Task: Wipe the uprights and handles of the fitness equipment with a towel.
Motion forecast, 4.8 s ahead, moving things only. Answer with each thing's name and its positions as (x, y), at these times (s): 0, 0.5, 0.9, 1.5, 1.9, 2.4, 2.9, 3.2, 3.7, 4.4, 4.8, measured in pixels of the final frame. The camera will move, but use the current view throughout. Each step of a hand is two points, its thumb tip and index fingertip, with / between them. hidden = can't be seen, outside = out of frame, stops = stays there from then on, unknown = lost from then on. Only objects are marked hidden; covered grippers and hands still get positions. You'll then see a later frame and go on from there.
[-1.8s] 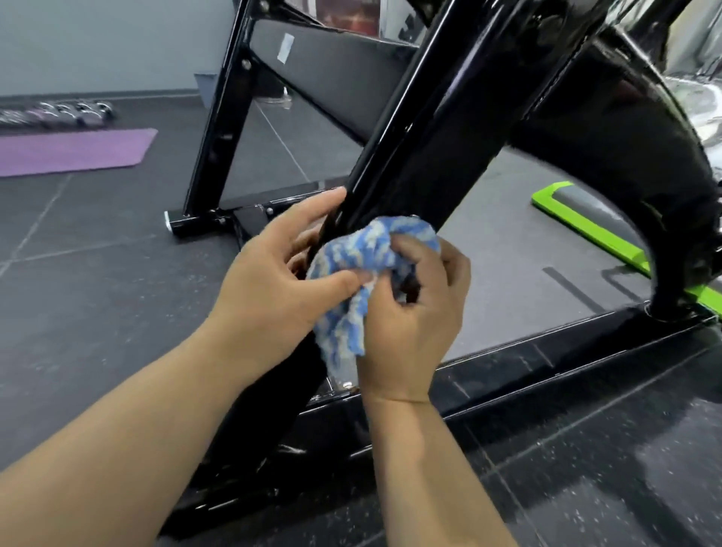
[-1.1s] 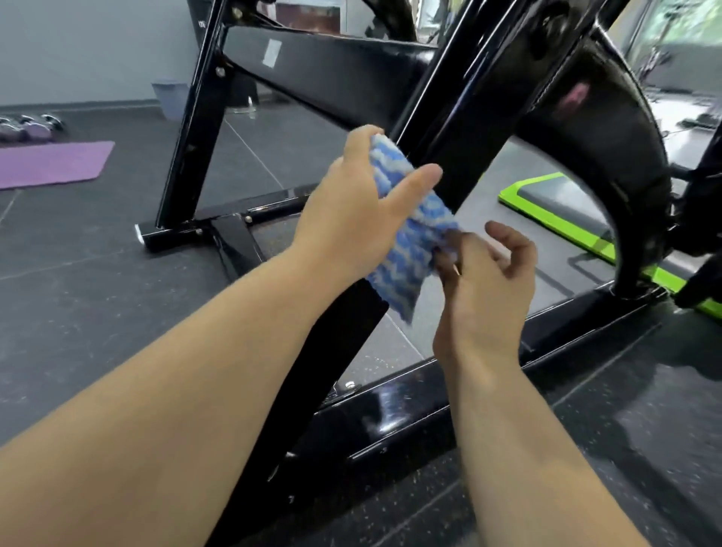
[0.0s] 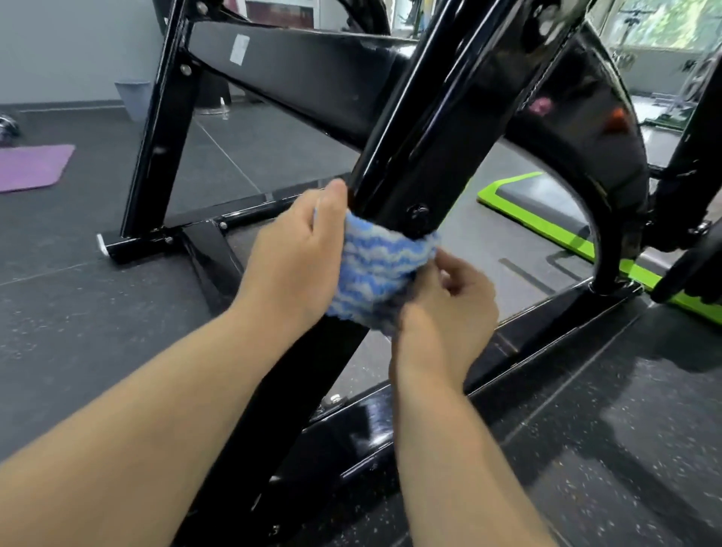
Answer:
blue and white striped towel: (378, 268) (377, 225) (376, 214) (393, 267) (354, 234) (486, 183) (419, 180) (393, 236) (462, 224) (393, 308) (401, 295)
left hand: (332, 179)/(342, 235) (353, 149)/(340, 135) (367, 184)/(362, 230) (367, 213)/(361, 180) (353, 194)/(372, 174) (318, 266)/(311, 198) (292, 293)/(316, 253) (277, 304)/(307, 263) (286, 309)/(313, 277) (323, 205)/(344, 211) (338, 213)/(352, 225)
right hand: (423, 258)/(420, 252) (452, 247)/(464, 226) (443, 202)/(449, 207) (438, 211)/(445, 218) (368, 297)/(409, 253) (493, 196)/(498, 163) (416, 213)/(435, 169) (413, 268)/(420, 214) (454, 234)/(449, 209) (375, 269)/(369, 274) (382, 225)/(386, 251)

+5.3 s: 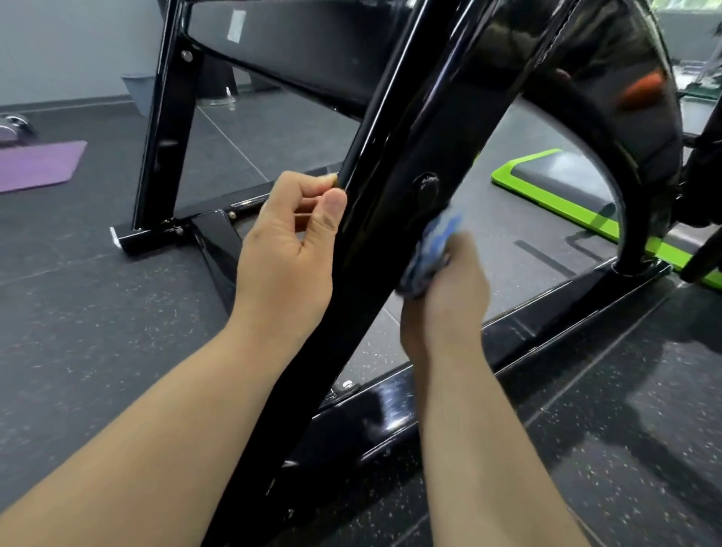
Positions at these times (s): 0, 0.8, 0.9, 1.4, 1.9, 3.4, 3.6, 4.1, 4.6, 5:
blue and white striped towel: (430, 254) (382, 301) (420, 249) (367, 274) (415, 226) (340, 391) (386, 328) (334, 412) (293, 432) (272, 334)
left hand: (339, 188)/(344, 192) (303, 247)/(325, 222) (298, 251)/(320, 224) (261, 293)/(294, 283) (274, 326)/(297, 293) (258, 350)/(282, 311) (260, 346)/(282, 314) (276, 390)/(283, 398) (301, 428)/(269, 430) (256, 314)/(268, 325)
right hand: (437, 232)/(432, 233) (365, 315)/(398, 269) (402, 264)/(451, 219) (360, 305)/(405, 247) (387, 263)/(440, 224) (346, 362)/(332, 378) (391, 276)/(358, 303) (339, 392)/(337, 389) (334, 374)/(334, 375) (378, 295)/(395, 261)

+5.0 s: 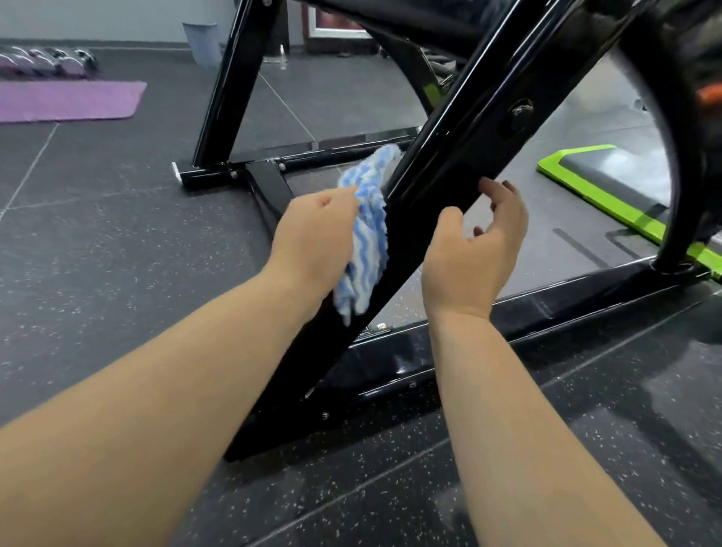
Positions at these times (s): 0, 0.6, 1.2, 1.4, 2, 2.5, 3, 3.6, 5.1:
blue and white striped towel: (365, 226) (459, 169) (405, 195) (378, 246) (367, 281) (352, 269) (358, 297) (348, 310) (330, 290)
left hand: (359, 204)/(361, 219) (460, 61)/(462, 104) (423, 114)/(418, 179) (396, 172)/(404, 214) (382, 237)/(362, 233) (358, 280)/(351, 218) (320, 263)/(328, 276) (319, 260)/(325, 270) (328, 298)/(324, 262)
right hand: (457, 208)/(478, 179) (483, 177)/(513, 143) (482, 207)/(497, 161) (467, 207)/(491, 170) (467, 249)/(466, 235) (351, 313)/(345, 301) (376, 311)/(382, 304) (385, 293)/(385, 289) (323, 334)/(321, 334)

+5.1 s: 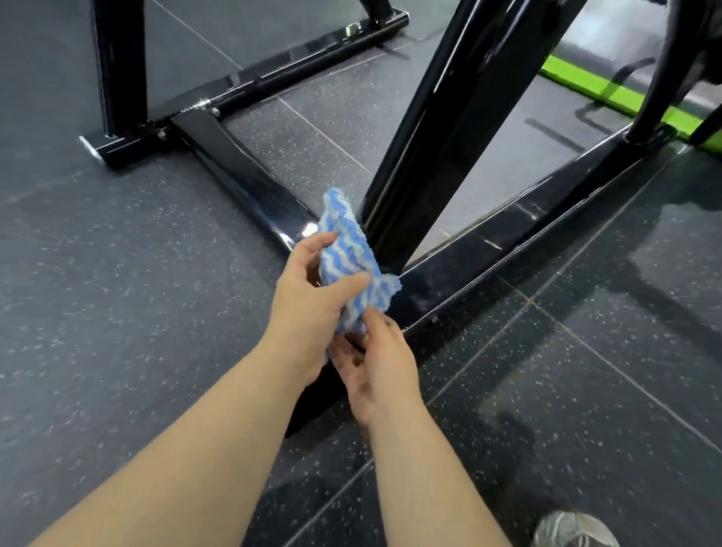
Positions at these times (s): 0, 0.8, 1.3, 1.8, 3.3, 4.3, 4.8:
blue and white striped towel: (353, 262) (359, 281) (378, 300) (366, 295) (311, 334) (340, 326) (348, 308)
left hand: (358, 273)/(343, 235) (311, 263)/(323, 248) (322, 255)/(346, 245) (330, 260)/(330, 242) (358, 261)/(361, 291) (337, 328)/(324, 276) (309, 297)/(323, 277)
right hand: (357, 308)/(352, 307) (397, 271)/(383, 263) (380, 240)/(372, 241) (394, 247)/(369, 240) (416, 247)/(407, 238) (356, 336)/(368, 317) (349, 320)/(357, 295)

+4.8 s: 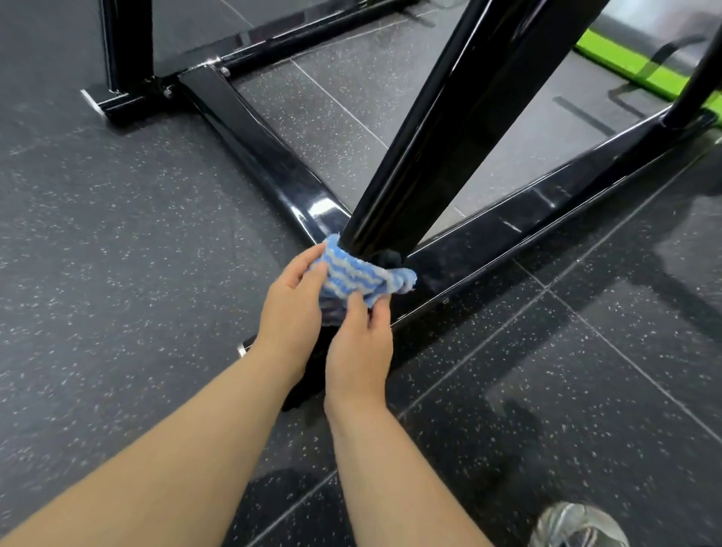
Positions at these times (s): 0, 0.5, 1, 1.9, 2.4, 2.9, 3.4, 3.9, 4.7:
blue and white striped towel: (359, 280) (383, 277) (366, 302) (354, 322) (340, 320) (333, 331) (321, 343) (306, 340) (323, 300)
left hand: (318, 265)/(334, 244) (313, 274)/(333, 254) (306, 299)/(329, 261) (319, 346)/(317, 336) (298, 304)/(306, 295) (316, 351)/(305, 297) (291, 362)/(292, 343) (323, 284)/(315, 296) (367, 232)/(352, 254)
right hand: (360, 292)/(370, 267) (425, 228)/(418, 221) (391, 247)/(379, 253) (364, 320)/(364, 298) (346, 334)/(344, 319) (345, 345)/(338, 323) (336, 353)/(336, 344) (378, 276)/(376, 269) (409, 283)/(386, 267)

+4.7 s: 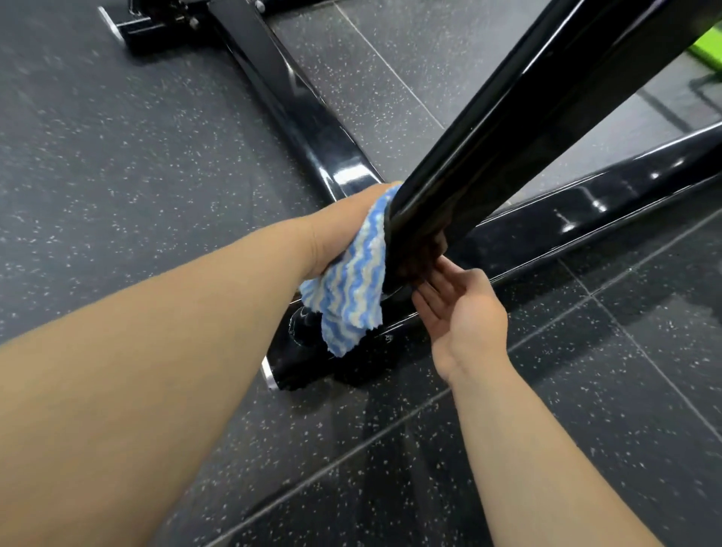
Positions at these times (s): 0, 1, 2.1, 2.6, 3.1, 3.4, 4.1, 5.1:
blue and white striped towel: (354, 280) (325, 343) (389, 311) (397, 309) (422, 282) (547, 162) (588, 146) hidden
left hand: (417, 204)/(398, 229) (302, 299)/(312, 314) (302, 344)/(301, 303) (310, 348)/(303, 291) (377, 253)/(350, 223) (411, 216)/(386, 179) (561, 47)/(515, 55) unknown
right hand: (454, 272)/(429, 250) (403, 302)/(393, 294) (399, 309)/(388, 306) (403, 258)/(393, 260) (431, 216)/(424, 217) (544, 110)/(551, 98) (626, 73)/(594, 69) unknown

